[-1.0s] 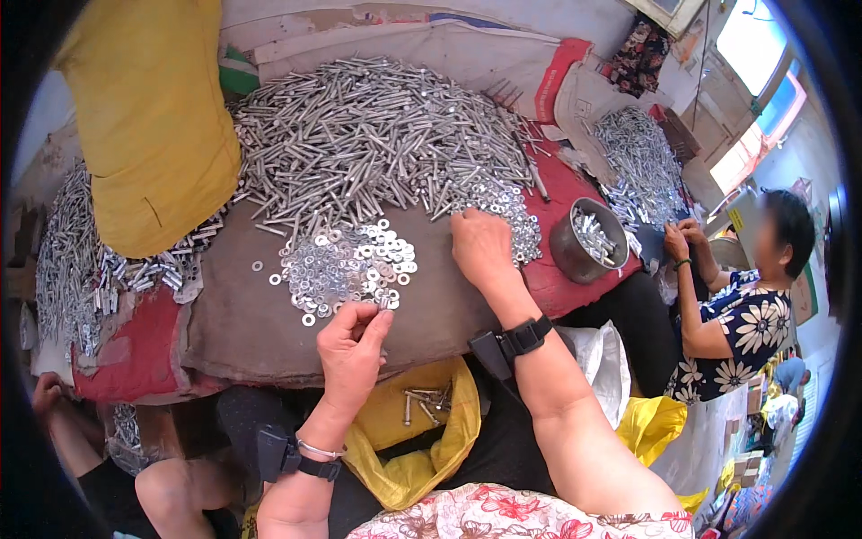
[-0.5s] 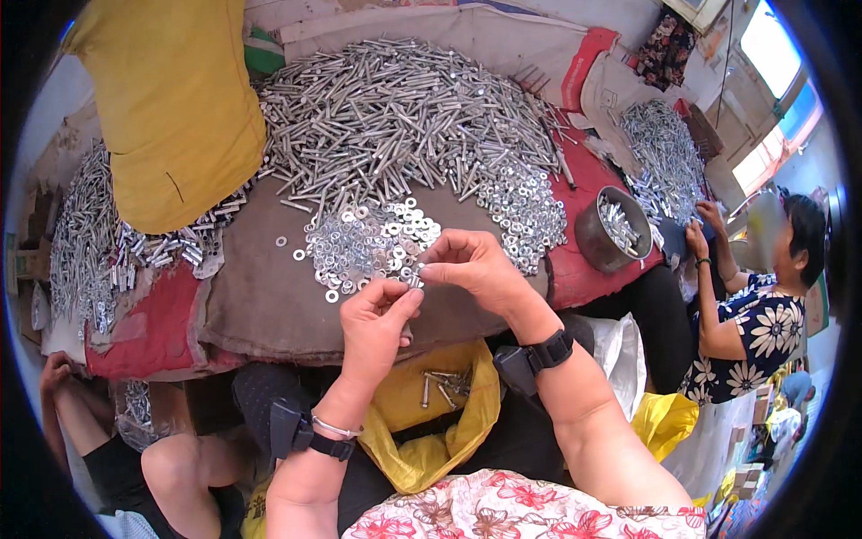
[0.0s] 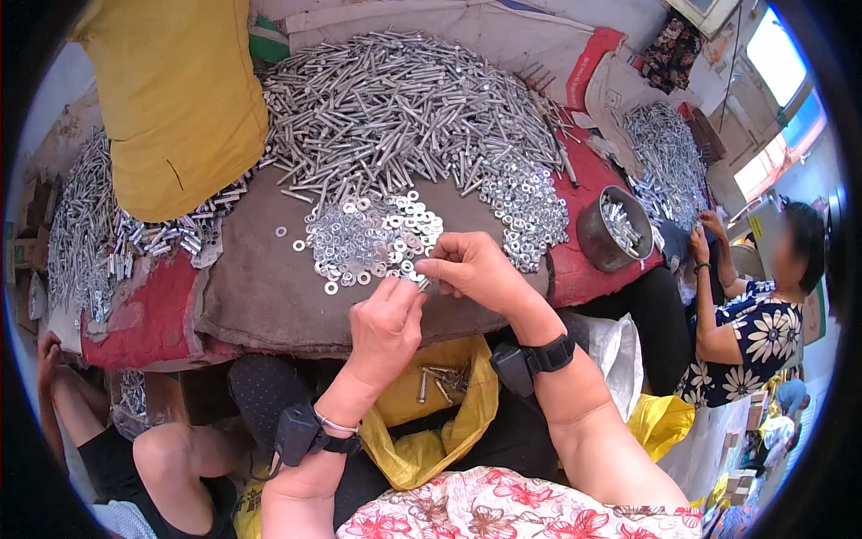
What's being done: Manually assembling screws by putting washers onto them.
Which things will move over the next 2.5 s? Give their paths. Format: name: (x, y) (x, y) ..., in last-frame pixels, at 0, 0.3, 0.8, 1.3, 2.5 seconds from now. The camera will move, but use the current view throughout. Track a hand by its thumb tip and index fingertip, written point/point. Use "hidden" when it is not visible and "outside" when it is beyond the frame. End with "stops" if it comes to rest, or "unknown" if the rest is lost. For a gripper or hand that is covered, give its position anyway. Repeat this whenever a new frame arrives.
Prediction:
left hand: (418, 297)/(413, 293) (420, 298)/(413, 294) (427, 303)/(418, 306) (429, 300)/(419, 304) (457, 362)/(459, 349)
right hand: (424, 270)/(433, 276) (433, 271)/(432, 270) (431, 275)/(432, 274) (446, 281)/(435, 273) (487, 187)/(487, 177)

